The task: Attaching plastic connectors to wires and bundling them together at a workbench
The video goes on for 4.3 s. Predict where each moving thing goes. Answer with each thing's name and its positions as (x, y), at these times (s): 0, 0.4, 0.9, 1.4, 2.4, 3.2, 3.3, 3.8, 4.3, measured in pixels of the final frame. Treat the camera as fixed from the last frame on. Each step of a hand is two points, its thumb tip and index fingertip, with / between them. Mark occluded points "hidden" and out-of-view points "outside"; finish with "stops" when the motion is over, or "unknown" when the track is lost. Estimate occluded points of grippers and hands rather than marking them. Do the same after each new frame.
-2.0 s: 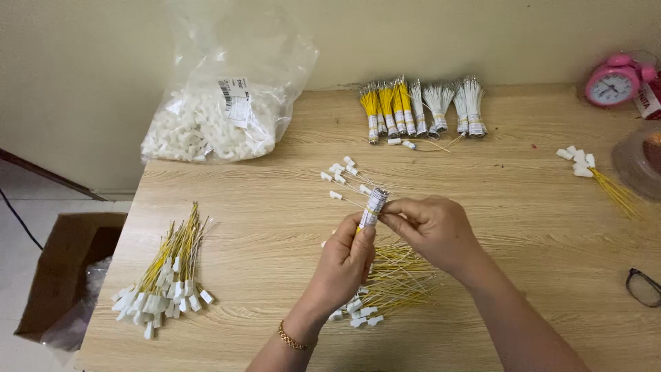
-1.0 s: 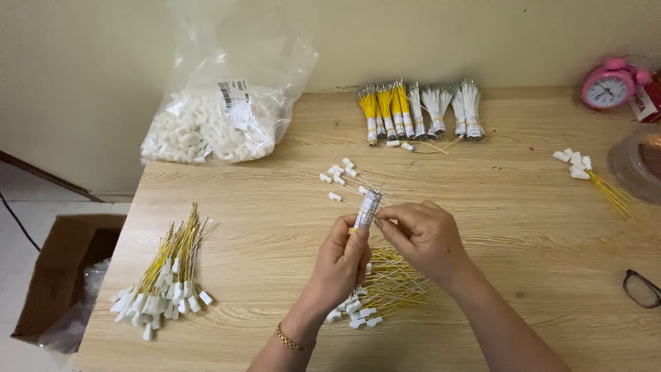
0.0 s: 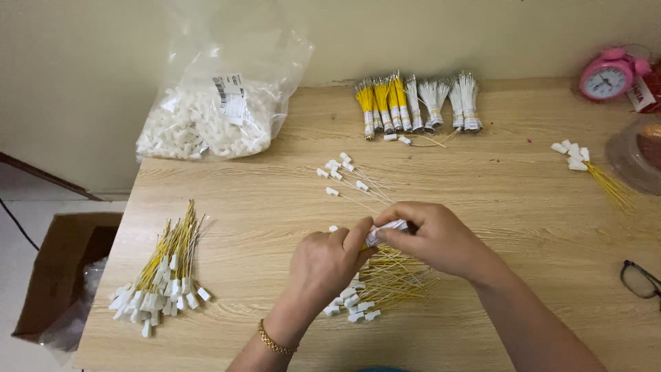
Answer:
bundle of yellow wires: (364, 243) (383, 244) (398, 262) (355, 232) (373, 276) (492, 183) (488, 184) (468, 171) (475, 184)
white paper wrapper: (387, 230) (412, 231) (420, 238) hidden hidden hidden hidden hidden hidden
left hand: (375, 246)/(365, 221) (394, 251)/(380, 234) (402, 266)/(394, 244) (374, 244)/(382, 245) (392, 286)/(372, 283) (363, 240)/(355, 211) (348, 225)/(341, 202) (328, 198)/(330, 188) (334, 203)/(333, 195)
right hand: (381, 234)/(375, 229) (501, 246)/(491, 249) (441, 241)/(443, 235) (595, 343)/(603, 356) (393, 289)/(393, 281) (498, 195)/(509, 206) (492, 200)/(506, 205) (462, 197)/(462, 191) (455, 190)/(460, 190)

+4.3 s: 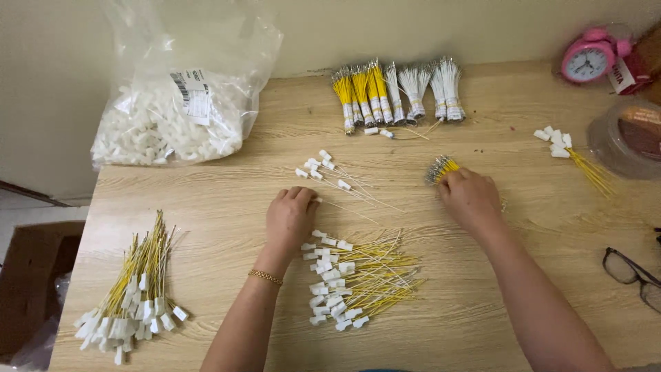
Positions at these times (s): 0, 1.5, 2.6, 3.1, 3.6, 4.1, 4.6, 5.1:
white connector with white wire: (316, 199) (316, 199) (317, 203) (317, 211) (342, 235) (342, 241) (344, 242) (350, 243)
single yellow wire: hidden (427, 234) (401, 244) hidden hidden hidden hidden hidden
single yellow wire: hidden hidden hidden (405, 221) (361, 231) (359, 243) stops
left hand: (316, 206)/(315, 198) (417, 241)/(414, 238) (313, 206)/(310, 200) (317, 223)/(313, 208) (337, 237)/(338, 231) (335, 239)/(340, 232) (336, 239)/(343, 232) (342, 239)/(348, 231)
right hand: (440, 186)/(445, 185) (443, 238)/(437, 234) (493, 216)/(490, 212) (402, 226)/(408, 222) (368, 234)/(363, 229) (366, 243)/(365, 240) (367, 245)/(369, 246) (367, 241)/(362, 240)

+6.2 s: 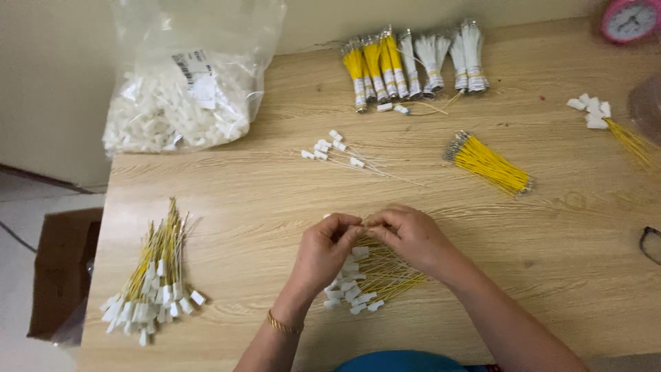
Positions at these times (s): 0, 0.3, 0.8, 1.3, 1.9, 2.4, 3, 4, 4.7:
white connector with white wire: (357, 162) (357, 162) (359, 167) (345, 174) (357, 221) (364, 227) (363, 225) hidden hidden
white connector with white wire: (307, 155) (307, 155) (307, 155) (307, 155) (307, 155) (307, 155) (307, 155) (311, 149) (330, 177)
single yellow wire: hidden hidden (455, 167) (386, 187) (375, 223) (377, 228) (374, 226) hidden hidden
left hand: (361, 230)/(360, 222) (341, 205)/(340, 199) (357, 171)/(356, 162) (353, 177)/(350, 160) (350, 215)/(359, 207) (356, 220)/(365, 217) (357, 217)/(360, 216) (308, 153)/(306, 148) (347, 174)/(341, 161)
right hand: (372, 225)/(369, 224) (459, 178)/(465, 172) (460, 170)/(463, 172) (391, 193)/(387, 187) (379, 224)/(377, 223) (384, 228)/(381, 226) (374, 227)/(376, 231) (471, 165)/(478, 157) (452, 165)/(447, 159)

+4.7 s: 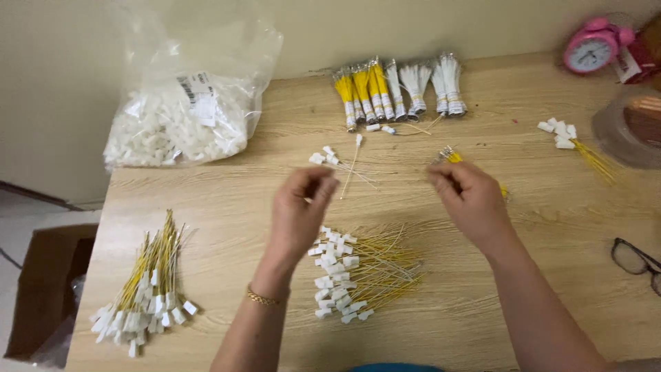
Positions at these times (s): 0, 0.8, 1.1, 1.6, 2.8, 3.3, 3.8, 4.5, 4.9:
white connector with white wire: (322, 186) (354, 223) (358, 227) (358, 230) hidden hidden hidden hidden hidden
white connector with white wire: (358, 139) (358, 139) (358, 139) (358, 139) (358, 139) (358, 139) (360, 129) (337, 186) (337, 208)
single yellow wire: (431, 172) (370, 225) (371, 229) (370, 229) hidden hidden hidden hidden hidden
single yellow wire: hidden hidden hidden hidden hidden (400, 174) (404, 193) (355, 205) (366, 211)
left hand: (338, 183)/(333, 171) (345, 220)/(351, 214) (351, 223)/(354, 217) (352, 226)/(353, 221) (348, 159)/(344, 150) (355, 142)/(358, 135) (361, 142)/(360, 139) (349, 197)/(348, 180) (344, 208)/(346, 198)
right hand: (434, 176)/(429, 171) (373, 228)/(372, 226) (373, 230)/(372, 226) (369, 231)/(373, 233) (420, 166)/(424, 168) (406, 179)/(404, 176) (409, 197)/(407, 196) (365, 203)/(362, 208) (371, 210)/(374, 214)

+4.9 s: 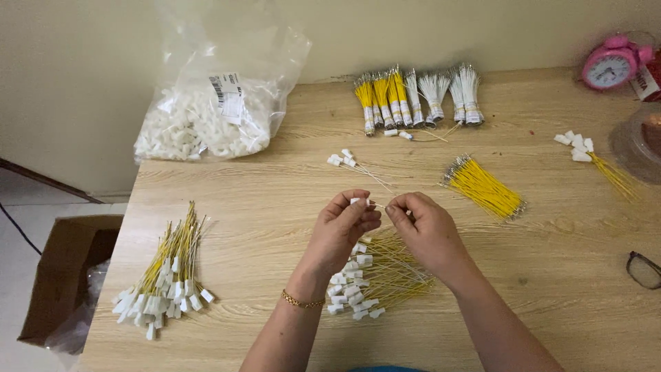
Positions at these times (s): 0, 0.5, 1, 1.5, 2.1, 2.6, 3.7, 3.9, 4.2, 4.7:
white connector with white wire: (358, 202) (367, 208) (374, 212) (372, 211) (373, 213) (375, 215) (370, 214) (373, 215) (371, 216) hidden
single yellow wire: (385, 207) (387, 208) (389, 212) (385, 212) (389, 216) (394, 219) (386, 214) (387, 215) (383, 216) hidden
left hand: (363, 204)/(366, 194) (367, 210)/(368, 199) (368, 212)/(374, 203) (365, 208)/(370, 202) (369, 209)/(372, 203) (372, 214)/(374, 204) (367, 211)/(369, 203) (370, 214)/(372, 205) (369, 215)/(371, 206) (349, 214)/(346, 203)
right hand: (391, 206)/(393, 211) (394, 212)/(394, 215) (396, 211)/(393, 213) (390, 212)/(388, 213) (393, 213)/(397, 218) (397, 218)/(399, 222) (381, 217)/(385, 217) (382, 214)/(388, 218) (379, 217)/(385, 220) (462, 196)/(468, 193)

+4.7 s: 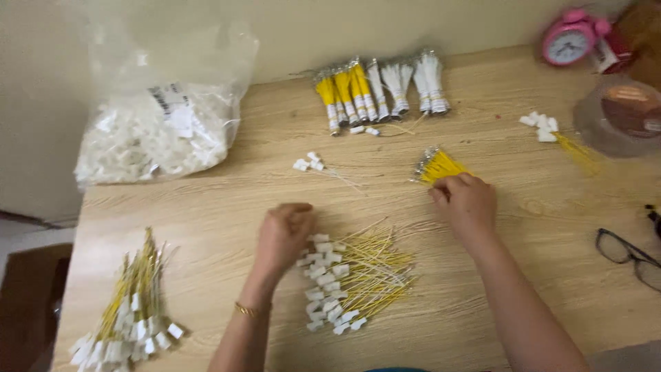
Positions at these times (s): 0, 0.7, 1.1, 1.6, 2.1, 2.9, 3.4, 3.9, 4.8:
white connector with white wire: (299, 166) (302, 169) (294, 181) (332, 228) (331, 231) (338, 235) (339, 230) (334, 237) hidden
single yellow wire: hidden hidden (402, 171) (351, 227) (350, 231) (353, 234) (356, 226) (345, 234) hidden
left hand: (319, 222)/(315, 210) (304, 176)/(301, 168) (302, 185)/(299, 173) (327, 227)/(330, 213) (323, 226)/(329, 216) (329, 227)/(337, 219) (331, 224)/(338, 217) (334, 232)/(335, 223) (313, 177)/(308, 170)
right hand: (433, 189)/(439, 184) (442, 164)/(446, 167) (407, 176)/(403, 172) (353, 228)/(350, 226) (350, 231)/(355, 232) (355, 235)/(356, 235) (351, 229)/(354, 227) (349, 234)/(345, 236) (431, 185)/(433, 184)

